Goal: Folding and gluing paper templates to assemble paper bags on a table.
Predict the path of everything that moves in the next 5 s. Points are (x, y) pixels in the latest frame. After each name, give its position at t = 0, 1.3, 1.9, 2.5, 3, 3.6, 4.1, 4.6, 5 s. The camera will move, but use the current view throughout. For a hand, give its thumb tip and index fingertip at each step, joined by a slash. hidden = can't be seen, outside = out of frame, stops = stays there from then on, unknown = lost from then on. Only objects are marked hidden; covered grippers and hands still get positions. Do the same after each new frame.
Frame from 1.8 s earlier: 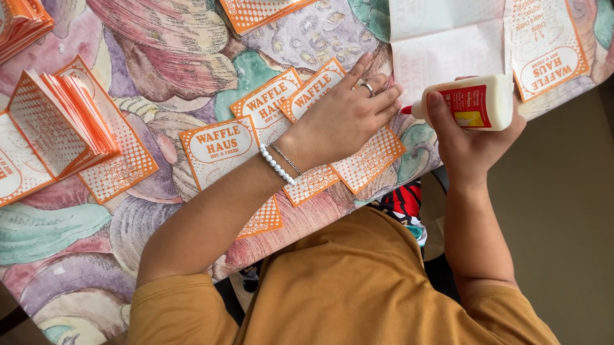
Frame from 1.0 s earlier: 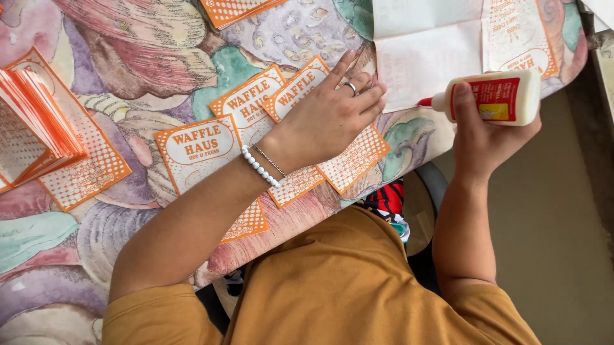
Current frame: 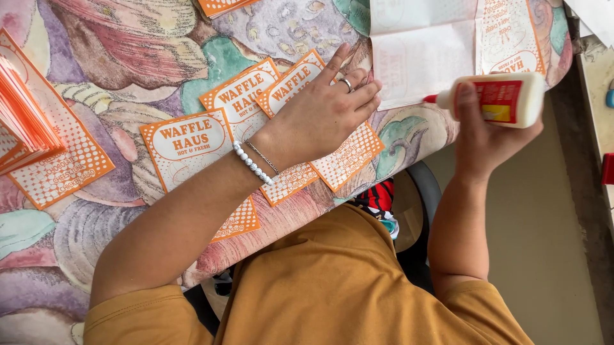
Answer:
white glue bottle with red label and nozzle: (494, 100) (539, 94) (543, 91) (545, 90) (554, 91) (562, 119) (452, 135) (441, 133) (441, 133)
orange and white Waffle Haus paper bag template: (424, 32) (425, 35) (426, 37) (433, 36) (434, 33) (443, 24) (508, 16) stops
orange and white Waffle Haus paper bag template: (196, 167) (196, 167) (196, 167) (196, 167) (196, 167) (196, 167) (196, 167) (198, 186) (213, 207)
left hand: (358, 114)/(377, 97) (359, 110)/(376, 95) (359, 117)/(377, 97) (359, 111)/(381, 95) (360, 120)/(379, 96) (355, 128)/(386, 89) (436, 145)/(392, 156) outside (326, 308)/(269, 312)
right hand: (468, 81)/(490, 90) (515, 74)/(558, 84) (524, 72)/(568, 81) (520, 70)/(567, 52) (536, 75)/(592, 83) (558, 111)/(574, 97) (439, 127)/(495, 108) (258, 248)/(208, 194) (221, 212)/(219, 205)

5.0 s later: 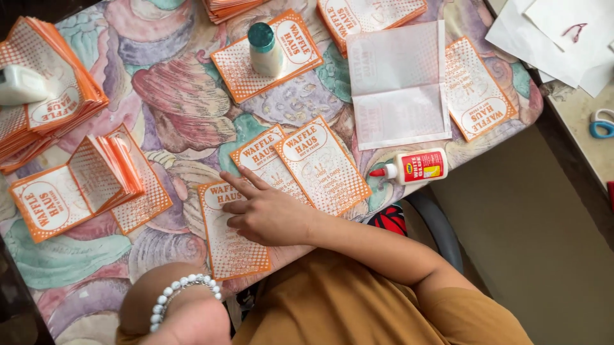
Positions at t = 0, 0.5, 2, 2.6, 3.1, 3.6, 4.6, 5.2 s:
orange and white Waffle Haus paper bag template: (398, 88) (396, 85) (361, 227) (354, 265) (315, 295) (294, 280) (336, 302) (327, 309)
left hand: (274, 268)/(245, 278) (358, 99)/(334, 70) (338, 216)/(324, 192) (321, 222)/(319, 218) (318, 226)/(315, 225) (296, 232)/(294, 232) (272, 270)/(266, 264) (267, 259)/(260, 249)
right hand: (237, 231)/(236, 226) (432, 50)/(457, 30) (371, 196)/(422, 139) (386, 205)/(451, 150) (344, 237)/(356, 205) (363, 213)/(370, 193) (424, 225)/(474, 168) (410, 215)/(471, 169)

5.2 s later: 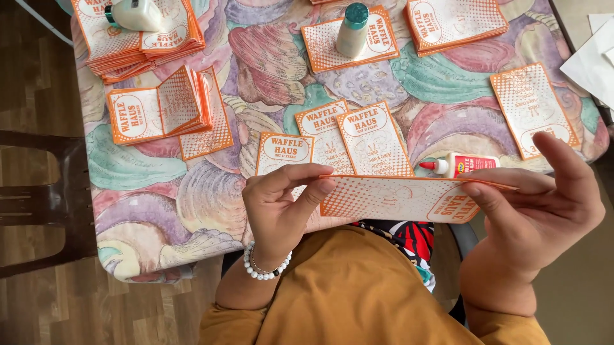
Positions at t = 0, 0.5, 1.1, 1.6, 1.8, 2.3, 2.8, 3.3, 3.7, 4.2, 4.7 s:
white glue bottle with red label and nozzle: (468, 166) (468, 166) (468, 166) (468, 166) (468, 166) (468, 166) (468, 166) (468, 166) (468, 166) (468, 166) (475, 179)
orange and white Waffle Haus paper bag template: (403, 198) (395, 185) (337, 166) (298, 143) (295, 152) (291, 179) (286, 167) (301, 173) (569, 88) (527, 98) (528, 106)
left hand: (332, 181)/(326, 173) (332, 172)/(329, 171) (287, 145)/(287, 146) (240, 137)/(237, 138) (232, 139)/(230, 143) (276, 174)/(286, 176) (235, 159)/(234, 162) (268, 158)/(264, 155) (258, 173)/(262, 181) (396, 200)/(396, 179) (387, 192)/(389, 195)
right hand: (468, 182)/(541, 143) (463, 169)/(504, 127) (428, 137)/(407, 139) (366, 113)/(384, 52) (344, 116)/(362, 73) (298, 180)/(299, 172) (456, 142)/(439, 129) (339, 148)/(337, 151) outside/(609, 96) (528, 112)/(524, 114) (459, 196)/(485, 182)

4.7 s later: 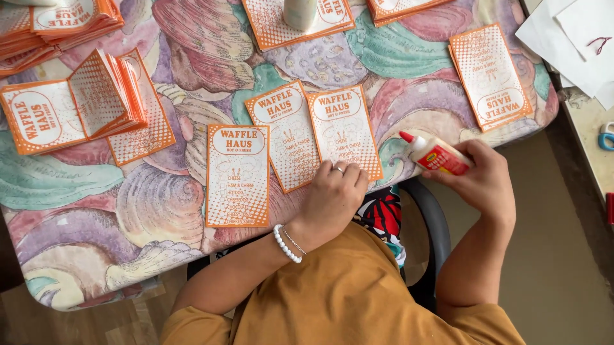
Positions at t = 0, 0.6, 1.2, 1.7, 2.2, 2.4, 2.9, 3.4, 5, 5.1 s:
white glue bottle with red label and nozzle: (441, 158) (551, 153) (505, 120) (562, 137) (496, 144) (519, 136) (543, 118) (451, 120) hidden (516, 153)
orange and white Waffle Haus paper bag template: (490, 77) (490, 77) (485, 59) (483, 73) (486, 79) stops
orange and white Waffle Haus paper bag template: (344, 134) (366, 122) (365, 120) (365, 120) (369, 139) (405, 109) (397, 98) (370, 123) (383, 97) (385, 94)
left hand: (355, 179)/(358, 182) (363, 165)/(368, 154) (472, 125)/(486, 106) (446, 110)/(498, 98) (365, 98)/(372, 83) (383, 69)/(383, 69) (369, 70)/(373, 70) (314, 123)/(321, 128) (364, 138)/(371, 129) (360, 144)/(370, 133)
right hand: (426, 174)/(450, 157) (526, 152)/(548, 138) (487, 129)/(508, 123) (530, 142)/(555, 123) (459, 165)/(486, 143) (481, 155)/(491, 137) (501, 134)/(524, 109) (423, 143)/(426, 120) unknown

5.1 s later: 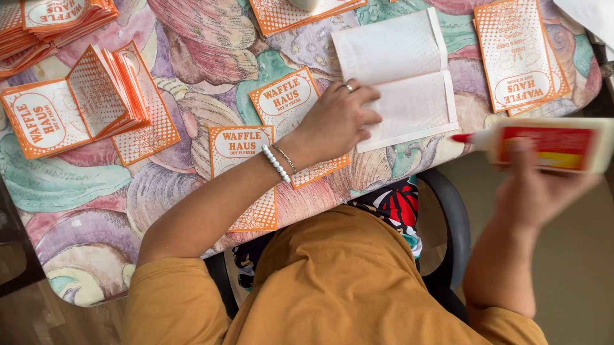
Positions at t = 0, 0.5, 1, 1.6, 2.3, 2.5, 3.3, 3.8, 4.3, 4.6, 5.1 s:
white glue bottle with red label and nozzle: (547, 145) (420, 150) (420, 152) (449, 143) (461, 137) (449, 144) (509, 121) (517, 118) (525, 115) (544, 78) (502, 151)
orange and white Waffle Haus paper bag template: (396, 79) (393, 78) (393, 80) (392, 79) (394, 79) (394, 77) (395, 77) (395, 78) (395, 76) (400, 90) (404, 97)
left hand: (369, 134)/(379, 122) (368, 143)/(378, 124) (370, 146)/(382, 122) (369, 148)/(380, 123) (368, 146)/(379, 123) (367, 146)/(378, 123) (366, 147)/(377, 124) (365, 148)/(376, 123) (366, 148)/(376, 123) (356, 147)/(369, 132) (360, 136)/(367, 127)
right hand: (526, 140)/(562, 137) (398, 149)/(419, 140) (400, 143)/(428, 146) (428, 136)/(474, 145) (442, 129)/(484, 146) (431, 136)/(476, 147) (495, 107)/(531, 112) (511, 102)/(535, 106) (520, 98)/(534, 103) (535, 65)/(553, 64) (471, 149)/(497, 139)

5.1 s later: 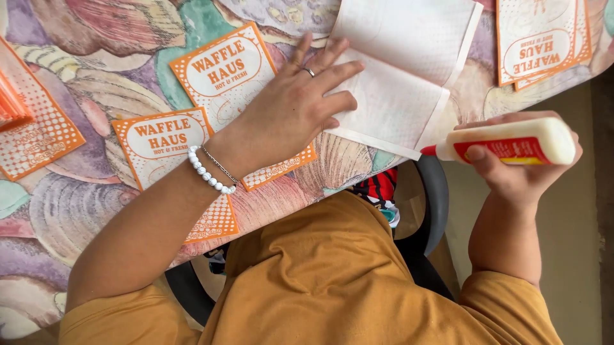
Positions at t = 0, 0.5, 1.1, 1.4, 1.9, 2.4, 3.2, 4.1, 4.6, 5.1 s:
white glue bottle with red label and nozzle: (507, 144) (481, 159) (496, 133) (528, 113) (525, 100) (536, 87) (517, 103) (504, 113) (505, 71) outside
orange and white Waffle Haus paper bag template: (393, 67) (400, 55) (401, 55) (400, 56) (401, 56) (403, 54) (401, 56) (404, 55) (414, 47) (427, 77)
left hand: (336, 122)/(346, 111) (325, 89)/(353, 90) (335, 91)/(354, 91) (336, 91)/(353, 93) (337, 90)/(354, 93) (337, 91)/(355, 92) (333, 92)/(353, 93) (333, 94)/(354, 93) (357, 119)/(349, 88) (238, 110)/(317, 98)
right hand: (470, 139)/(502, 126) (446, 151)/(473, 142) (463, 131)/(540, 125) (502, 108)/(569, 102) (503, 96)/(571, 92) (511, 81)/(571, 74) (493, 99)/(568, 95) (480, 110)/(540, 100) unknown

